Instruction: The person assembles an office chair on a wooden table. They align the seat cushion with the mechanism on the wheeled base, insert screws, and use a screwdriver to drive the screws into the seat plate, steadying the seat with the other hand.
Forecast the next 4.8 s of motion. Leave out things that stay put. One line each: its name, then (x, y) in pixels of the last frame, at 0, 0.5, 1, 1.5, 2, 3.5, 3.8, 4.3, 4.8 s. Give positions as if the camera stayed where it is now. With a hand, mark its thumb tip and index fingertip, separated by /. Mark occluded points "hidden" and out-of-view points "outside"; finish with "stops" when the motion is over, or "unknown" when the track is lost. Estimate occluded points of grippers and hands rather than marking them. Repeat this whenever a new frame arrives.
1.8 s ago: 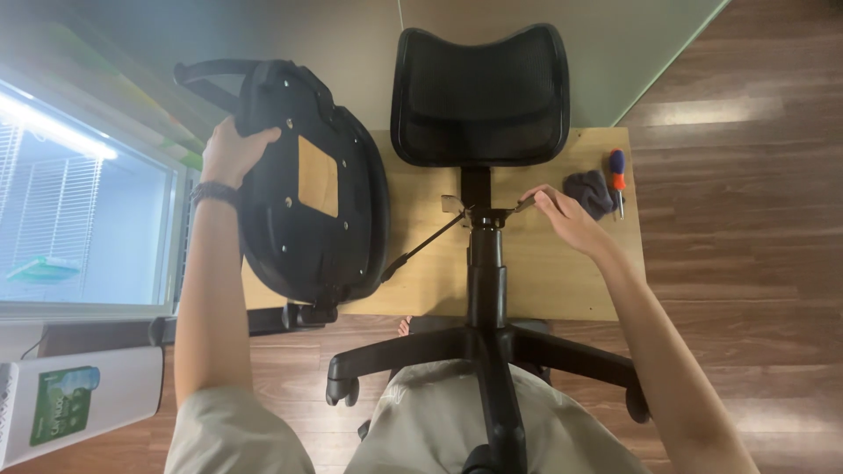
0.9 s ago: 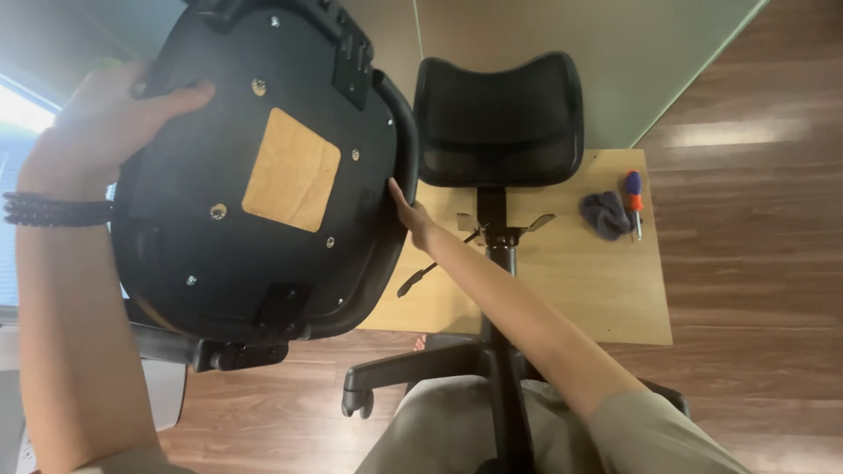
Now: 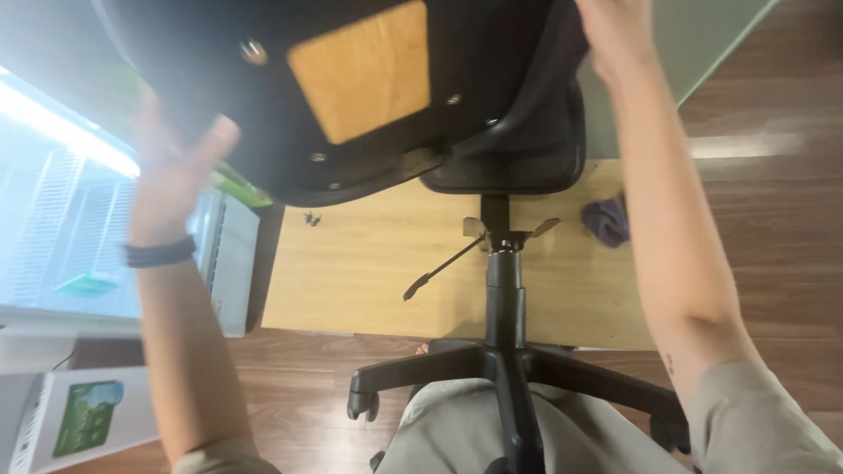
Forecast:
black seat cushion with armrests: (358, 68) (487, 88) (511, 94) (501, 117) (534, 146) (524, 155) (518, 153) (521, 151) (521, 160)
left hand: (232, 128)/(184, 63) (382, 174)/(361, 131) (397, 168)/(408, 161) (374, 208)/(426, 194) (403, 208)/(426, 203) (477, 146)/(449, 108) (499, 157)/(478, 120) (455, 201)/(466, 114) (449, 195)/(462, 125)

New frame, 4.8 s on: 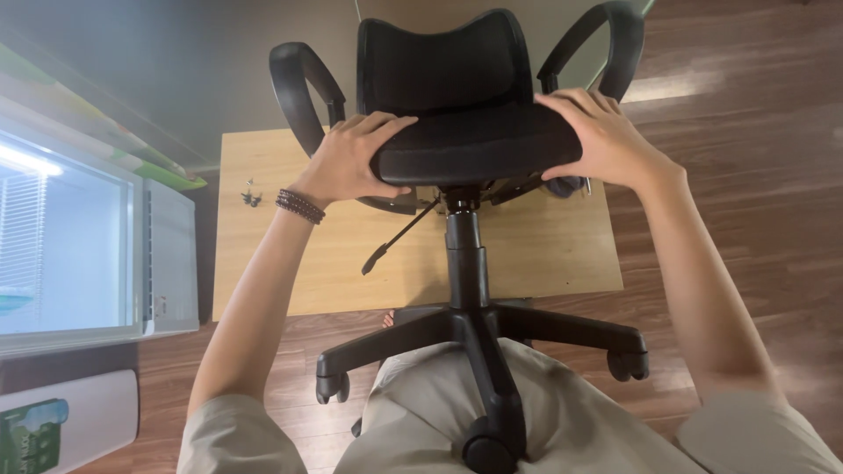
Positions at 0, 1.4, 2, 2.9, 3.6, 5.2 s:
black seat cushion with armrests: (474, 150) (476, 119) stops
blue and orange screwdriver: (587, 186) (587, 186) (587, 186) (604, 140) (645, 141) (457, 299)
left hand: (405, 192)/(411, 118) (402, 132)/(409, 72) (398, 139)/(408, 76) (397, 143)/(411, 80) (399, 145)/(414, 80) (404, 151)/(413, 84)
right hand: (545, 183)/(541, 97) (611, 174)/(623, 168) (593, 196)/(609, 193) (617, 179)/(620, 179) (721, 111)/(694, 119) (443, 273)/(440, 289)

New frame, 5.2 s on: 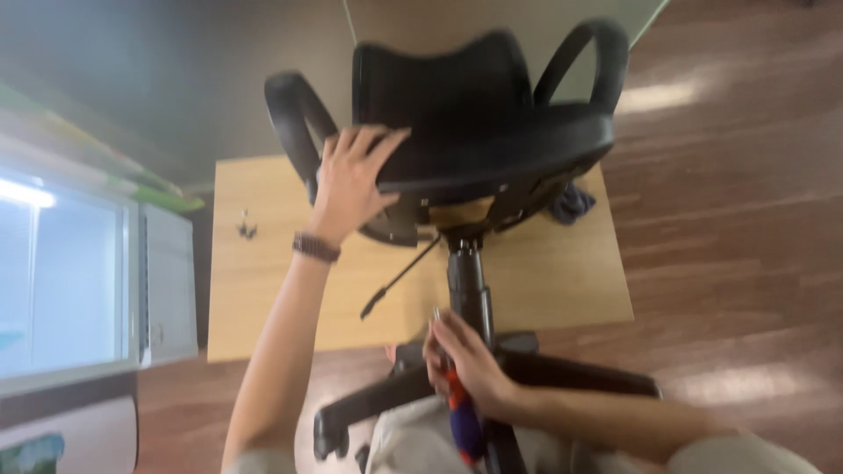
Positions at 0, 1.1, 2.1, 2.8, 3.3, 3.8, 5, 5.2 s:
black seat cushion with armrests: (472, 165) (467, 187) (469, 181) (483, 183) (477, 178) stops
blue and orange screwdriver: (456, 391) (447, 404) (454, 234) (478, 234) (470, 241) stops
left hand: (397, 195)/(405, 131) (398, 211)/(408, 149) (401, 213)/(413, 147) (220, 236)/(230, 235) (267, 246)/(262, 233) (270, 243)/(265, 232) (318, 265)/(321, 261) (344, 284)/(344, 280)
right hand: (439, 323)/(436, 340) (445, 396)/(441, 395) (448, 194)/(472, 160) (465, 198)/(486, 180) (459, 205)/(480, 187) stops

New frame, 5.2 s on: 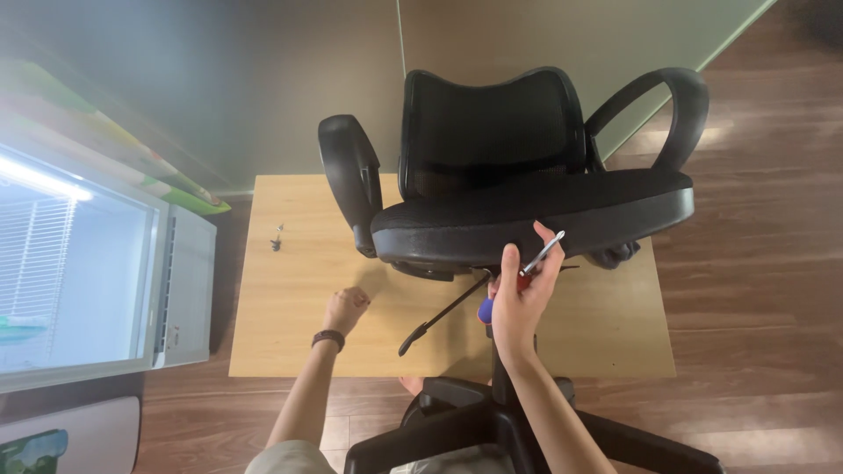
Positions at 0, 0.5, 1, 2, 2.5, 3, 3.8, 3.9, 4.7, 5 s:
black seat cushion with armrests: (531, 221) (537, 239) (532, 242) (525, 235) (516, 240) (516, 232) (518, 235) (525, 237) stops
blue and orange screwdriver: (518, 279) (521, 292) (518, 297) (515, 294) (563, 346) (564, 296) (568, 297) stops
small dark screw: hidden (369, 286) (428, 292) hidden hidden hidden hidden hidden (467, 286) (479, 283)
left hand: (366, 302)/(367, 298) (368, 289)/(365, 286) (425, 295)/(428, 296) (444, 257)/(444, 274) (442, 243)/(431, 265) (450, 238)/(433, 271) (438, 242)/(434, 274) (437, 246)/(439, 273) (457, 300)/(469, 291) (463, 282)/(472, 278)
right hand: (510, 247)/(533, 225) (515, 255)/(540, 233) (509, 261)/(536, 239) (490, 266)/(544, 223) (575, 306)/(558, 307) (570, 237)/(554, 251) (574, 251)/(577, 273) (573, 255)/(578, 275) (576, 257)/(572, 272) (577, 256)/(571, 271)

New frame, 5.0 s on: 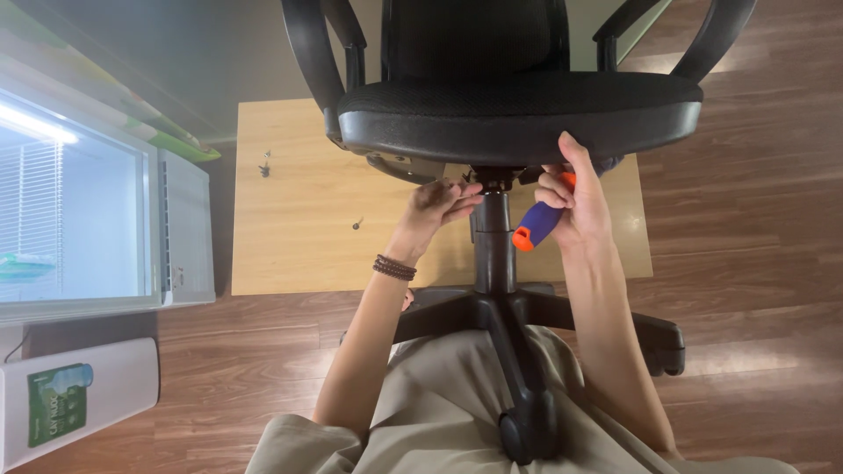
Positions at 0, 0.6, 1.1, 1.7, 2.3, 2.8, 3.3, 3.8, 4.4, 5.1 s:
left hand: (456, 187)/(464, 185) (449, 169)/(451, 176) (443, 168)/(447, 170) (446, 161)/(446, 165) (445, 167)/(440, 164) (446, 165)/(434, 165) (445, 168)/(452, 168) (453, 168)/(449, 168) (442, 167)/(449, 166) (495, 193)/(510, 36)

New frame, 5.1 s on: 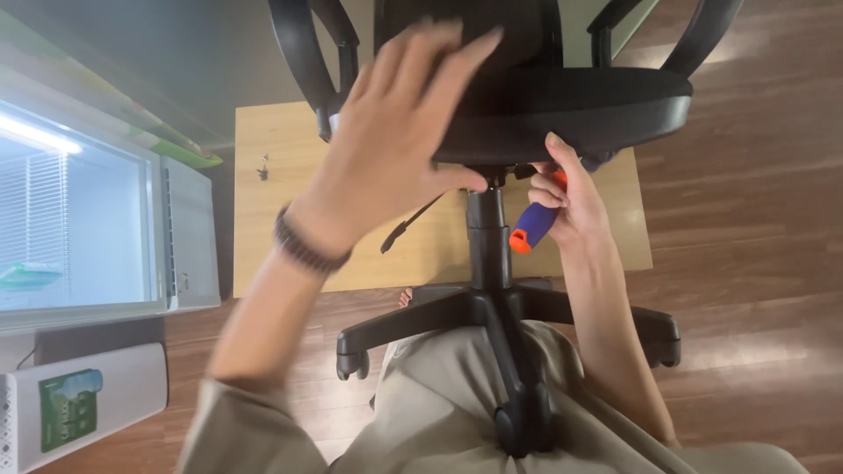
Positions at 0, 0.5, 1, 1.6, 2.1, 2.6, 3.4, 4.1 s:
blue and orange screwdriver: (556, 184) (559, 183) (558, 187) (485, 258) (462, 223) stops
left hand: (484, 190)/(488, 34) (451, 169)/(473, 79) (474, 175)/(497, 76) (463, 164)/(497, 79) (467, 168)/(503, 84) stops
right hand: (555, 139)/(559, 157) (561, 135)/(567, 159) (560, 136)/(564, 163) (477, 251)/(468, 211) (458, 229)/(455, 223) (455, 227)/(453, 221) (462, 218)/(438, 217) (464, 210)/(441, 221)

